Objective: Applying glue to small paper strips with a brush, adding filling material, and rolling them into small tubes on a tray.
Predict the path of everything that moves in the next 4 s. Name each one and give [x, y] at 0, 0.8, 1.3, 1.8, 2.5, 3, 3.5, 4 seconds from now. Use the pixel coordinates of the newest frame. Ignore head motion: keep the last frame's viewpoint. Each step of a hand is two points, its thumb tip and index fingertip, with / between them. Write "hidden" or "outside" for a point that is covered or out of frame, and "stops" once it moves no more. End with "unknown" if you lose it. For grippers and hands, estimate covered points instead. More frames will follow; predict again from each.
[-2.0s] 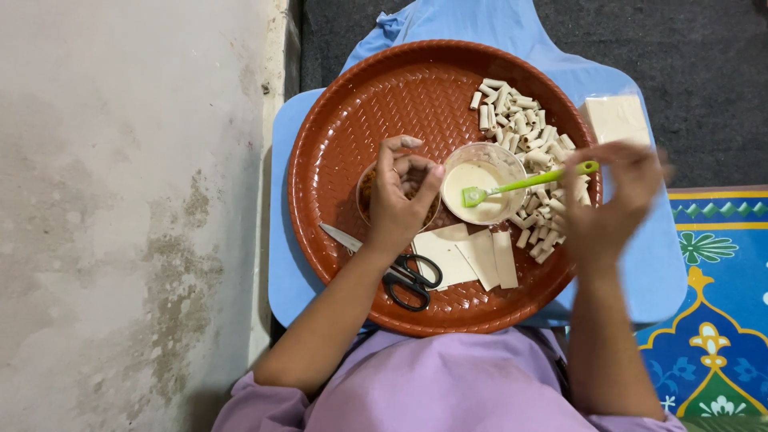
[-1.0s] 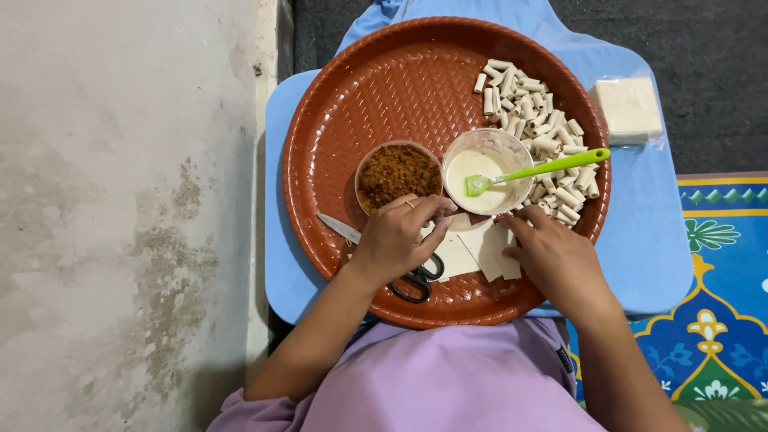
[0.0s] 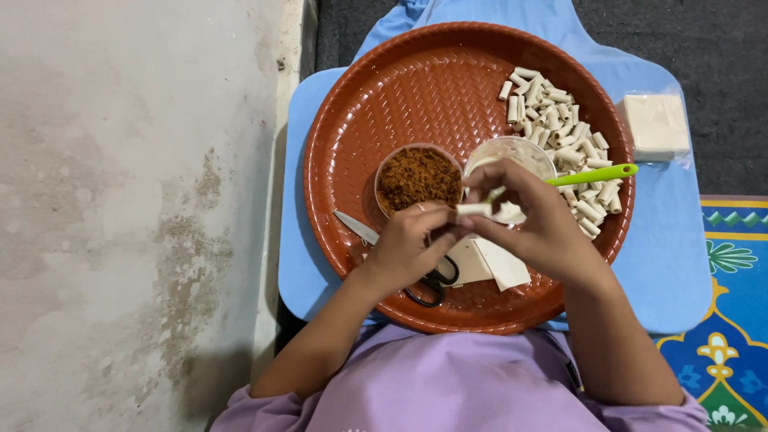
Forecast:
small white paper strip: [478, 211] [391, 169] [391, 168] [391, 158] [404, 163] [407, 167] stops
left hand: [466, 231]/[466, 229] [397, 176]/[396, 184] [393, 174]/[393, 175] [393, 168]/[390, 164] [403, 175]/[397, 168] [407, 180]/[402, 169] [406, 180]/[398, 169] [417, 187]/[404, 172]
right hand: [462, 226]/[466, 182] [447, 196]/[452, 176] [447, 179]/[450, 172] [444, 175]/[440, 173] [441, 165]/[441, 158] [426, 175]/[429, 171] [428, 177]/[428, 170] [428, 181]/[425, 176]

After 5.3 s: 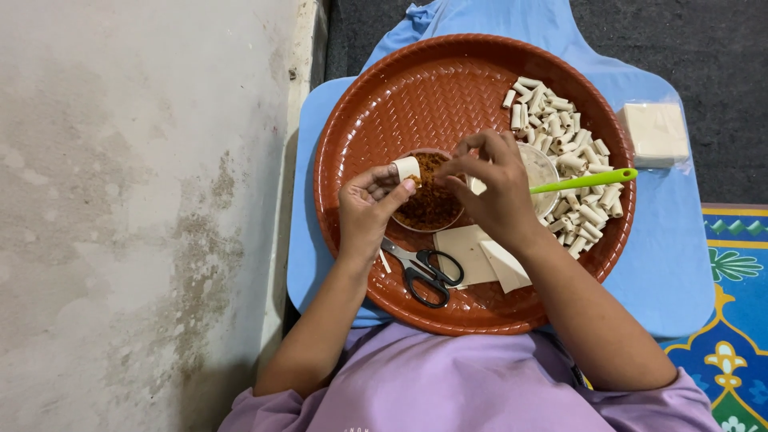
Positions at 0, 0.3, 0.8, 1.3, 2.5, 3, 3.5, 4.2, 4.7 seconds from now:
left hand: [411, 182]/[400, 172] [412, 185]/[405, 171] [413, 189]/[408, 173] [412, 184]/[415, 179] [405, 177]/[412, 176] [410, 181]/[416, 182] [411, 184]/[417, 184] [408, 181]/[416, 182] [414, 185]/[419, 189]
right hand: [444, 176]/[441, 171] [428, 181]/[426, 182] [431, 176]/[428, 178] [430, 181]/[433, 179] [428, 177]/[429, 185] [428, 186]/[430, 183] [433, 185]/[433, 183] [432, 174]/[435, 187] [434, 177]/[436, 187]

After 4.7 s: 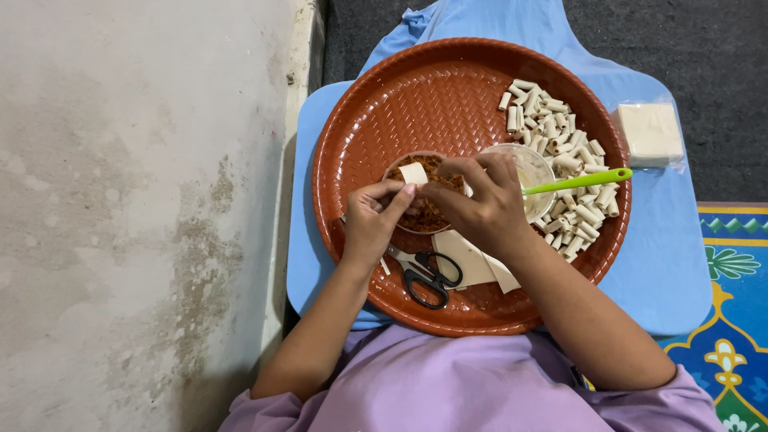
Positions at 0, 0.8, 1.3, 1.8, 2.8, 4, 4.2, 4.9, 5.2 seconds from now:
left hand: [413, 187]/[418, 191] [412, 187]/[416, 195] [408, 182]/[415, 197] [410, 186]/[414, 192] [412, 190]/[406, 185] [404, 183]/[394, 173] stops
right hand: [432, 179]/[435, 188] [428, 177]/[431, 188] [428, 181]/[427, 188] [428, 178]/[429, 190] [425, 183]/[426, 183] [427, 183]/[430, 174] [441, 181]/[431, 176] [440, 186]/[424, 179] [429, 185]/[422, 173]

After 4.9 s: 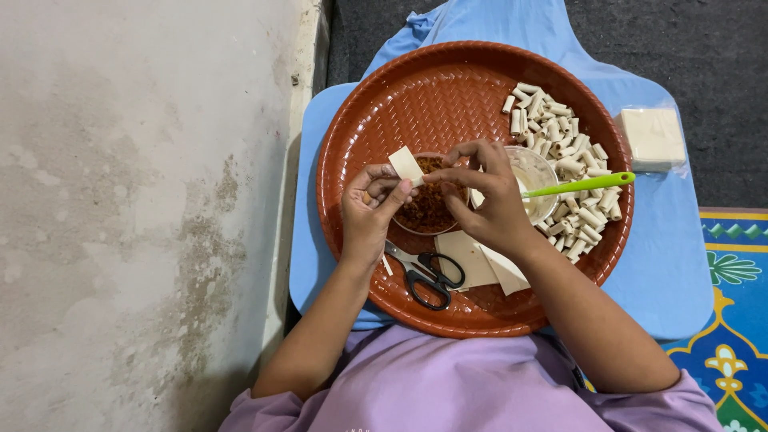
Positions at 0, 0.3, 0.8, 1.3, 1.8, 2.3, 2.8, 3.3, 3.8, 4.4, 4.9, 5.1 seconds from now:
small white paper strip: [407, 167] [411, 169] [422, 172] [403, 165] [405, 168] [408, 170] [413, 171] [420, 168] [419, 171] stops
left hand: [408, 182]/[397, 173] [413, 182]/[400, 173] [423, 190]/[409, 179] [401, 179]/[387, 162] [401, 179]/[390, 168] [403, 182]/[404, 177] [414, 184]/[413, 177] [412, 189]/[414, 177] [419, 188]/[414, 180] [415, 191]/[398, 162] [409, 185]/[392, 161] [409, 183]/[389, 159]
right hand: [444, 187]/[428, 180] [433, 185]/[426, 174] [428, 186]/[432, 183] [446, 169]/[457, 178] [431, 188]/[444, 185] [440, 179]/[442, 182] [424, 193]/[425, 184] [431, 180]/[431, 177] [430, 184]/[430, 182] [432, 181]/[434, 184] [437, 175]/[446, 180] [439, 175]/[446, 180]

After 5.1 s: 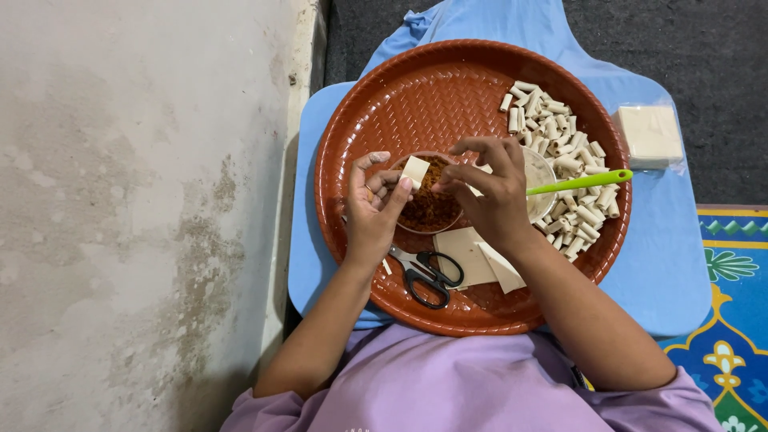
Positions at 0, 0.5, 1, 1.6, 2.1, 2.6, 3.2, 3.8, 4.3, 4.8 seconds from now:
small white paper strip: [415, 172] [421, 189] [423, 193] [420, 182] [414, 178] [415, 176] [416, 178] [421, 193] [420, 195] [418, 182]
left hand: [407, 181]/[387, 157] [421, 187]/[378, 152] [426, 192]/[381, 150] [420, 192]/[378, 152] [407, 190]/[376, 153] [411, 188]/[376, 153] [412, 187]/[376, 151] [419, 191]/[382, 155] [423, 195]/[377, 154] [416, 190]/[365, 154]
right hand: [437, 173]/[445, 178] [424, 200]/[412, 173] [426, 198]/[423, 180] [419, 197]/[421, 181] [427, 184]/[427, 182] [427, 183]/[430, 184] [425, 182]/[430, 182] [420, 194]/[420, 182] [423, 194]/[422, 181] [422, 195]/[429, 183]

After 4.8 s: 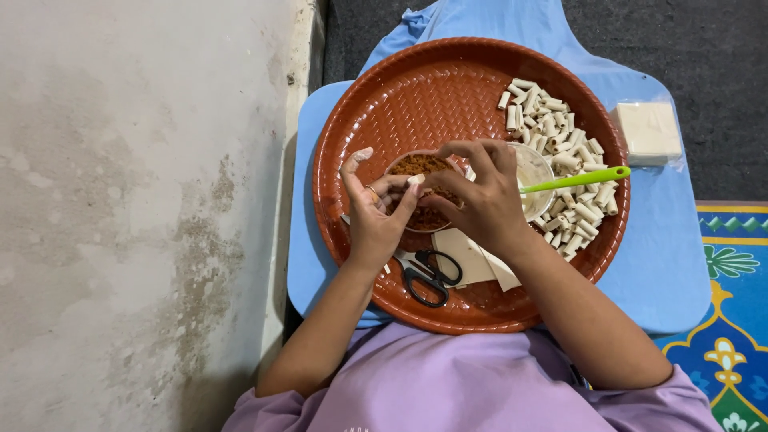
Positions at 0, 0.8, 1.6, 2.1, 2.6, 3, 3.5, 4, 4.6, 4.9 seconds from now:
green silicone brush: [560, 182] [560, 182] [572, 205] [572, 204] [588, 206] [569, 211] [567, 214] [572, 219] stops
small white paper strip: [416, 181] [425, 181] [472, 164] [476, 167] stops
left hand: [414, 189]/[363, 154] [422, 184]/[384, 144] [467, 163]/[448, 135] [470, 168]/[456, 141] [474, 173]/[453, 137] [474, 174]/[459, 140] stops
right hand: [420, 194]/[427, 183] [554, 148]/[576, 120] [571, 203]/[560, 199] [575, 205]/[565, 199] [602, 199]/[609, 210] [583, 214]/[571, 210] [575, 219]/[567, 216] [579, 218]/[570, 219] [579, 229]/[570, 219] [583, 223]/[575, 217]

